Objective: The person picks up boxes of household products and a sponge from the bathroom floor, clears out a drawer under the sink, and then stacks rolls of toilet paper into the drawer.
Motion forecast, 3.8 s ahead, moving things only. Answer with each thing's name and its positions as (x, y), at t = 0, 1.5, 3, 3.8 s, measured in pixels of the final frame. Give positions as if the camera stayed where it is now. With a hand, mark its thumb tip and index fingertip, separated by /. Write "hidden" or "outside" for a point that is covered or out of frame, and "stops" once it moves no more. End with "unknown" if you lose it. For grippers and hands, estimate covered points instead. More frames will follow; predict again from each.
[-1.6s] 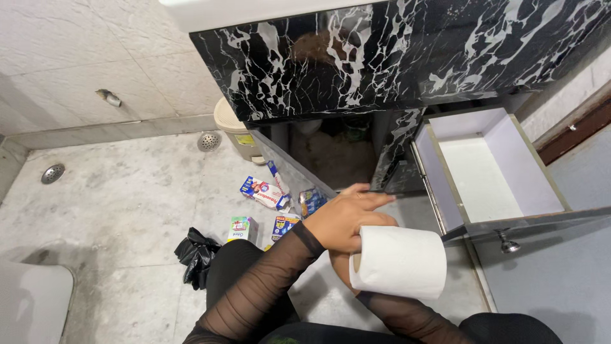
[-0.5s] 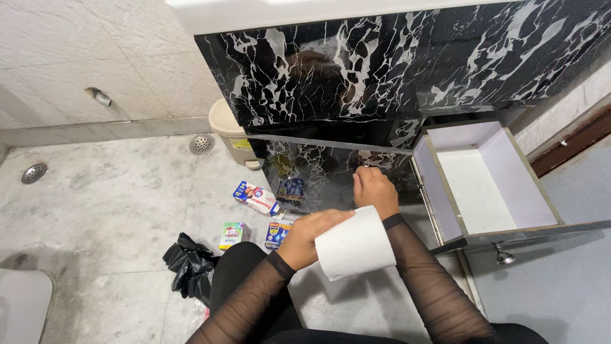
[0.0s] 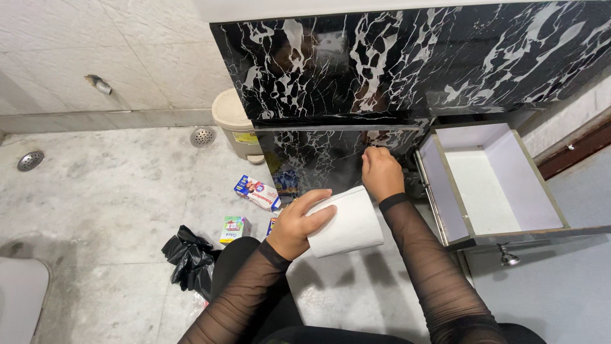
large white toilet paper roll: (345, 223) (345, 268) (350, 204) hidden
left hand: (329, 225)/(337, 207) (339, 255)/(331, 231) (338, 214)/(327, 187) unknown
right hand: (364, 156)/(367, 155) (363, 229)/(356, 227) (453, 104)/(405, 116) unknown

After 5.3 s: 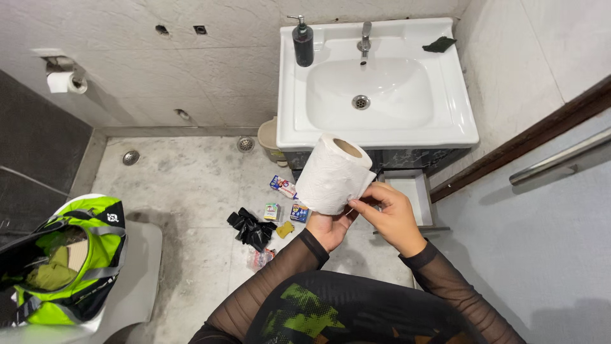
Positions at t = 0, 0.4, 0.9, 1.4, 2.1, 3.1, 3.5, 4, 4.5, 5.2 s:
large white toilet paper roll: (334, 175) (336, 175) (332, 189) (333, 205) (333, 206) (463, 111) (453, 117) stops
left hand: (336, 190)/(346, 186) (336, 193)/(344, 190) (329, 204)/(343, 198) (335, 208)/(352, 208) (324, 195)/(328, 186) (324, 171)/(325, 166) (329, 167)/(329, 162) (334, 161)/(335, 157) (332, 169)/(331, 164) (214, 252)/(209, 238)
right hand: (354, 205)/(354, 200) (348, 212)/(350, 205) (351, 211)/(360, 185) (376, 199)/(372, 184) (355, 230)/(364, 178) (453, 115)/(476, 84) (443, 121)/(472, 103) (434, 117)/(460, 92) (430, 113)/(459, 96) (328, 156)/(333, 149)

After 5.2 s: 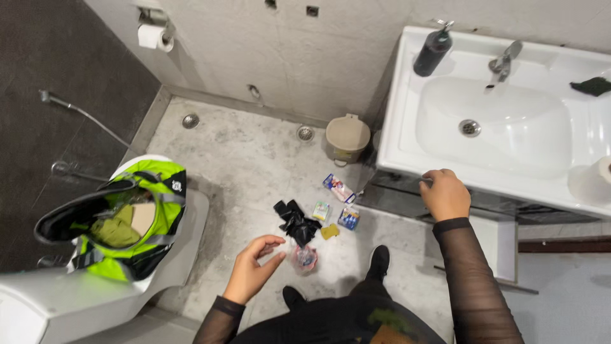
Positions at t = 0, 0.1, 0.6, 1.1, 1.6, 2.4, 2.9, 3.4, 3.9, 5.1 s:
small white toilet paper roll: (156, 37) (156, 37) (156, 37) (156, 37) (156, 37) (156, 37) (167, 49) (171, 41) (162, 27) (171, 47)
piece of white toilet paper: hidden hidden hidden hidden hidden hidden hidden (162, 87) (162, 71) (186, 95)
left hand: (284, 255)/(281, 238) (256, 260)/(254, 248) (171, 237)/(169, 233) (124, 146)/(124, 141) (153, 61)/(153, 65) (151, 60)/(152, 66) (169, 53)/(173, 66) (164, 88)/(166, 84) (158, 57)/(162, 44) (169, 61)/(178, 45)
right hand: (423, 182)/(430, 174) (405, 201)/(412, 193) (338, 205)/(345, 195) (235, 143)/(238, 132) (211, 90)/(205, 87) (195, 97)/(195, 96) (193, 99)/(194, 99) (161, 69)/(173, 93) (154, 79)/(166, 83) (188, 79)/(191, 92)

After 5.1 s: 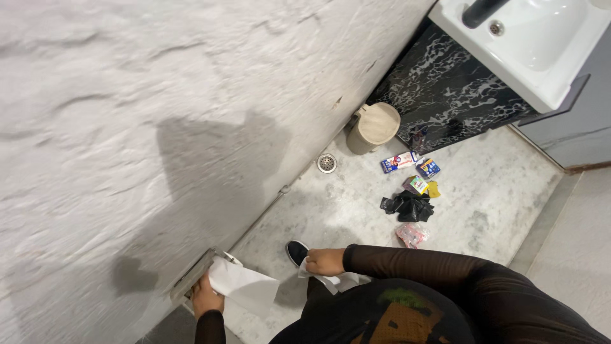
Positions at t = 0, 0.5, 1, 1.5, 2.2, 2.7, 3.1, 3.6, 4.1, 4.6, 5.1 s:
piece of white toilet paper: (323, 275) (375, 268) (476, 259) (597, 277) outside outside outside outside outside outside outside
left hand: (224, 287)/(206, 265) (307, 266)/(292, 242) (466, 250)/(462, 234) outside outside outside outside outside outside outside outside
right hand: (306, 265)/(310, 269) (378, 270)/(371, 263) (496, 261)/(490, 246) (591, 271)/(566, 270) outside outside outside outside outside outside outside

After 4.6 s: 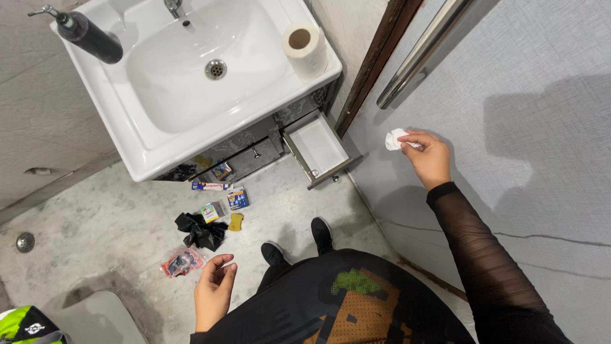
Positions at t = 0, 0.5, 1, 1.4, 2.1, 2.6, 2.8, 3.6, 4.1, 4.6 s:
piece of white toilet paper: (397, 140) (403, 158) (383, 179) (375, 166) (368, 170) (332, 152) (319, 133) (310, 125) (306, 131) (321, 151)
left hand: (234, 268)/(230, 260) (224, 272)/(220, 263) outside outside (272, 260)/(270, 247) (280, 235)/(282, 229) (299, 214)/(302, 203) (320, 197)/(321, 185) stops
right hand: (403, 146)/(401, 140) (404, 167)/(404, 157) (388, 185)/(386, 177) (382, 169)/(377, 163) (374, 172)/(370, 166) (334, 152)/(329, 150) (327, 142)/(322, 137) (314, 130)/(315, 127) (308, 133)/(304, 130) (323, 151)/(324, 151)

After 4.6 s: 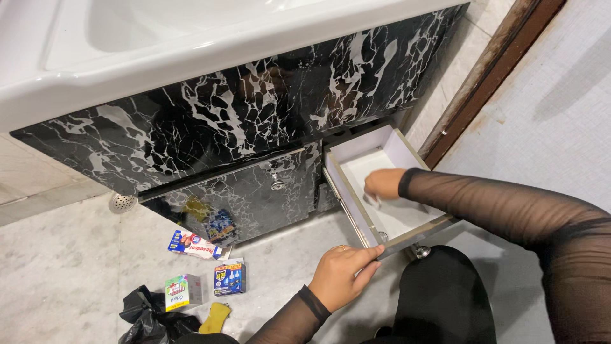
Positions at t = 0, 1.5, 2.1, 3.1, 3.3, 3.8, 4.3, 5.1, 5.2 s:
piece of white toilet paper: (371, 198) (342, 161) hidden hidden hidden (411, 229) (398, 234) (390, 237) (391, 237)
right hand: (375, 197)/(377, 198) (346, 169)/(340, 162) (356, 203)/(347, 196) (378, 165)/(376, 164) (385, 177)/(384, 177) (414, 222)/(405, 221) (396, 231)/(388, 231) (380, 242)/(380, 238) (388, 242)/(386, 235)

